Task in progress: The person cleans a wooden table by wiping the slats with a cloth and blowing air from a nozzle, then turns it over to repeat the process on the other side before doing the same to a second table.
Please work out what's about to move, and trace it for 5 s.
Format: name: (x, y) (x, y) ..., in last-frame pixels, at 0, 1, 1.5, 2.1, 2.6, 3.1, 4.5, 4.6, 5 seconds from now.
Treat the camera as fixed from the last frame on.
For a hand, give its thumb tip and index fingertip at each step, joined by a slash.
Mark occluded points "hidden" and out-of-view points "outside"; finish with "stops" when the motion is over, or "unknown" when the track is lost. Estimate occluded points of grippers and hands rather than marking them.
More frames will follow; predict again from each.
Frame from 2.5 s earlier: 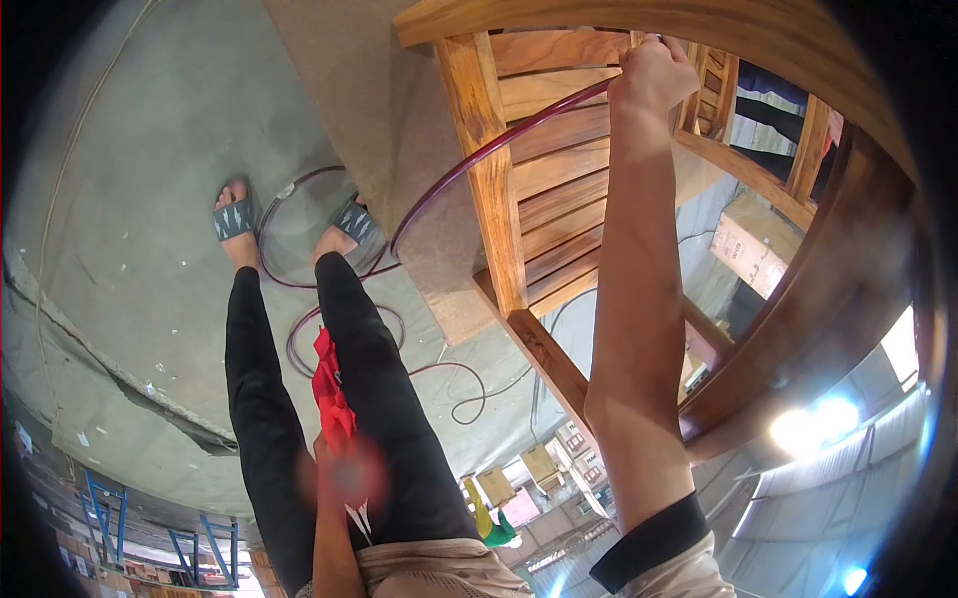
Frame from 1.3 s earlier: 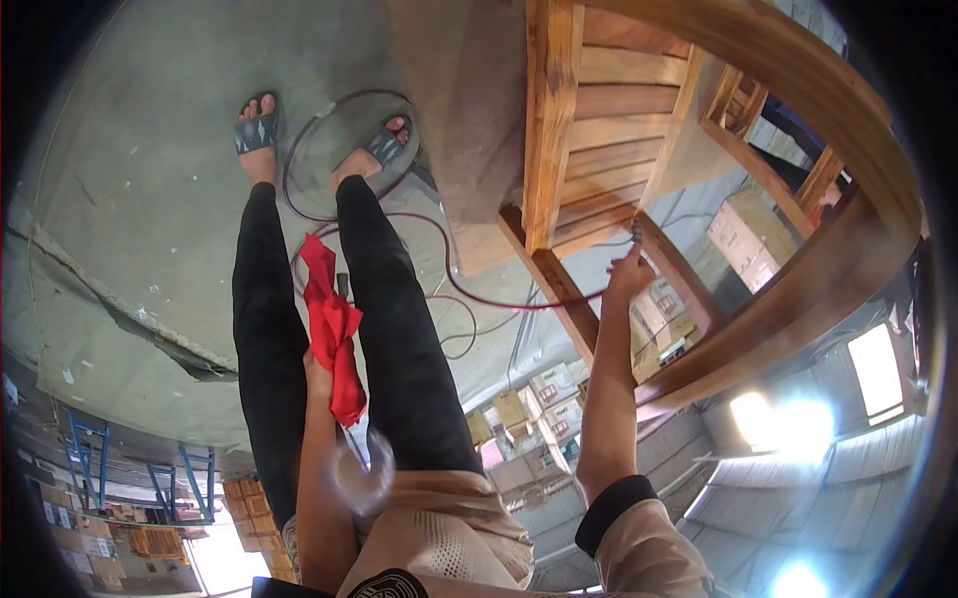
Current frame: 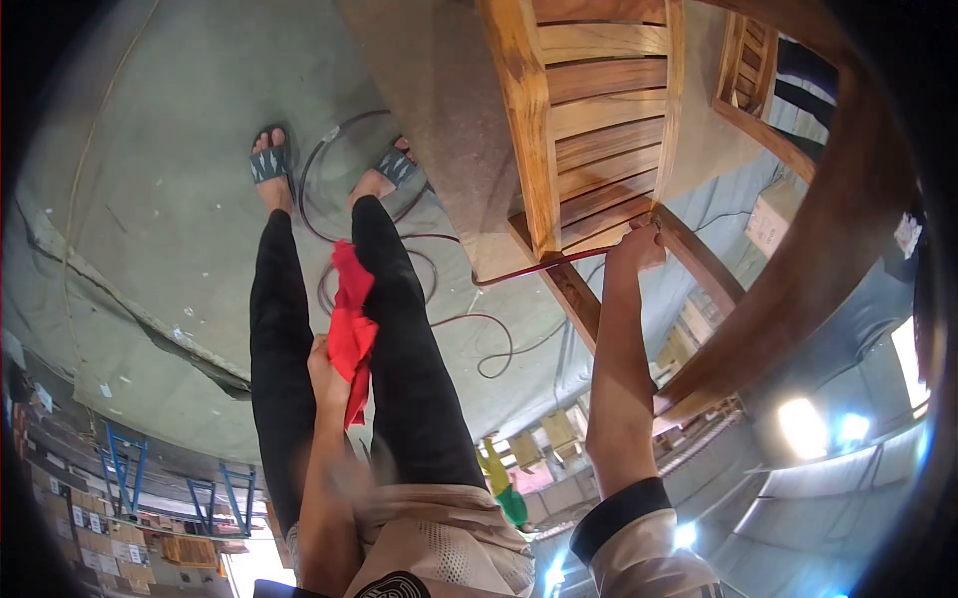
red cloth: (352, 329) (641, 228) (647, 212) (637, 189) (653, 200) (604, 159) (575, 229) (579, 223) (674, 139)
metal air nozzle with maroon hose: (647, 227) hidden hidden hidden (495, 335) (502, 332) (479, 351) (491, 353) (508, 207)
left hand: (353, 339)/(351, 335) (658, 204)/(678, 185) (667, 223)/(676, 196) (649, 191)/(665, 180) (650, 214)/(662, 198) (578, 172)/(607, 160) (544, 247)/(559, 234) (551, 242)/(565, 224) (679, 182)/(683, 153)
right hand: (653, 220)/(643, 218) (481, 380)/(484, 376) (512, 368)/(538, 343) (447, 345)/(487, 323) (475, 353)/(507, 333) (477, 355)/(511, 341) (465, 381)/(478, 358) (474, 391)/(490, 361) (470, 215)/(496, 225)

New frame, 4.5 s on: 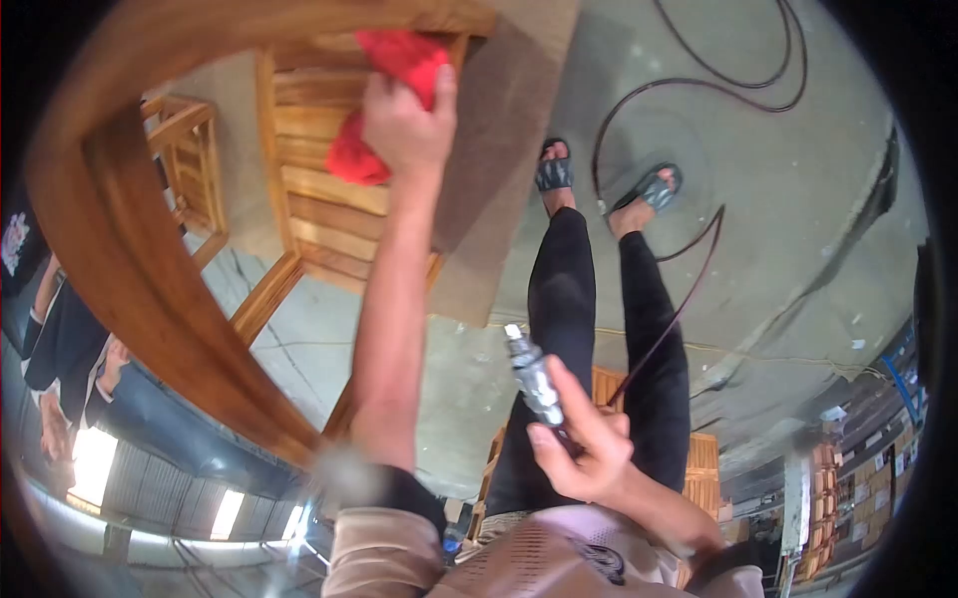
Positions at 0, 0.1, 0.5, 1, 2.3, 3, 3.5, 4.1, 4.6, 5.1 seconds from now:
red cloth: (392, 90) (385, 88) (255, 121) (410, 76) (322, 137) (305, 194) (274, 196) (322, 273) (385, 280) (339, 281)
metal air nozzle with maroon hose: (534, 377) (516, 394) (457, 336) (478, 361) (462, 302) (469, 330) (465, 362) (458, 356) (497, 408) (503, 374)
left hand: (448, 67)/(418, 70) (435, 68)/(407, 72) (237, 79)/(239, 103) (427, 65)/(404, 74) (357, 144)/(341, 145) (320, 191)/(319, 203) (291, 202)/(293, 222) (302, 245)/(302, 263) (395, 264)/(391, 273) (308, 249)/(323, 264)
right hand: (536, 427)/(550, 363) (522, 444)/(530, 383) (477, 375)/(473, 321) (502, 403)/(493, 340) (466, 355)/(475, 287) (479, 376)/(483, 318) (471, 399)/(475, 345) (471, 399)/(467, 335) (514, 451)/(505, 392) (520, 417)/(515, 363)

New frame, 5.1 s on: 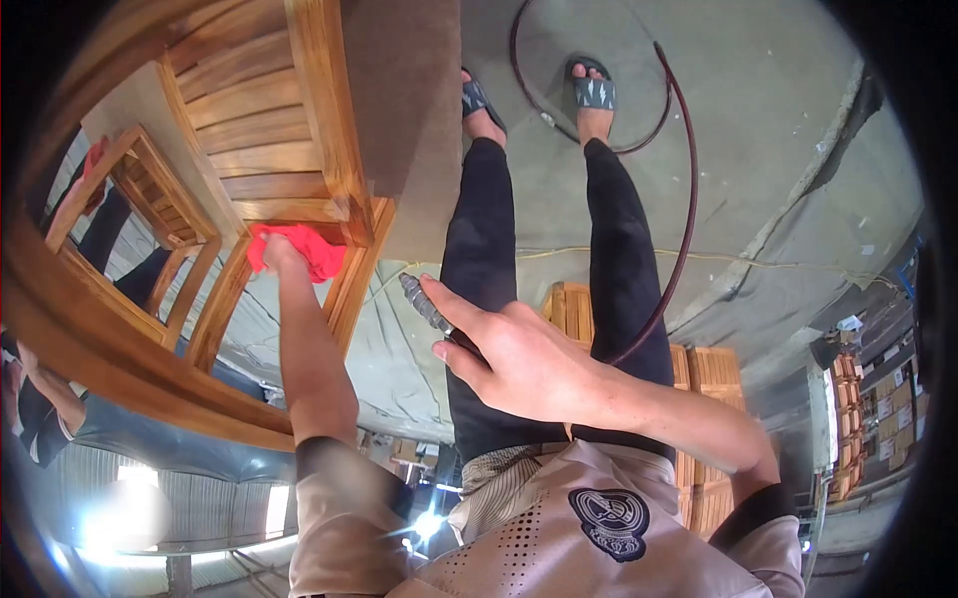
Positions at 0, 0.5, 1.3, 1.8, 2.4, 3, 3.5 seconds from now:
red cloth: (299, 250) (297, 243) (256, 239) (271, 242) (281, 249) (274, 235) (282, 247)
metal air nozzle with maroon hose: (425, 302) (389, 300) (386, 327) (363, 330) (367, 355) (410, 312) (337, 324)
left hand: (261, 226)/(281, 237) (251, 230)/(274, 245) (236, 218)/(247, 238) (246, 228)/(261, 246) (252, 240)/(264, 224) (244, 206)/(239, 218) (252, 224)/(253, 240)
right hand: (453, 350)/(442, 287) (417, 347)/(404, 284) (417, 373)/(399, 303) (394, 372)/(374, 305) (404, 403)/(376, 334) (444, 372)/(423, 281) (371, 375)/(344, 292)

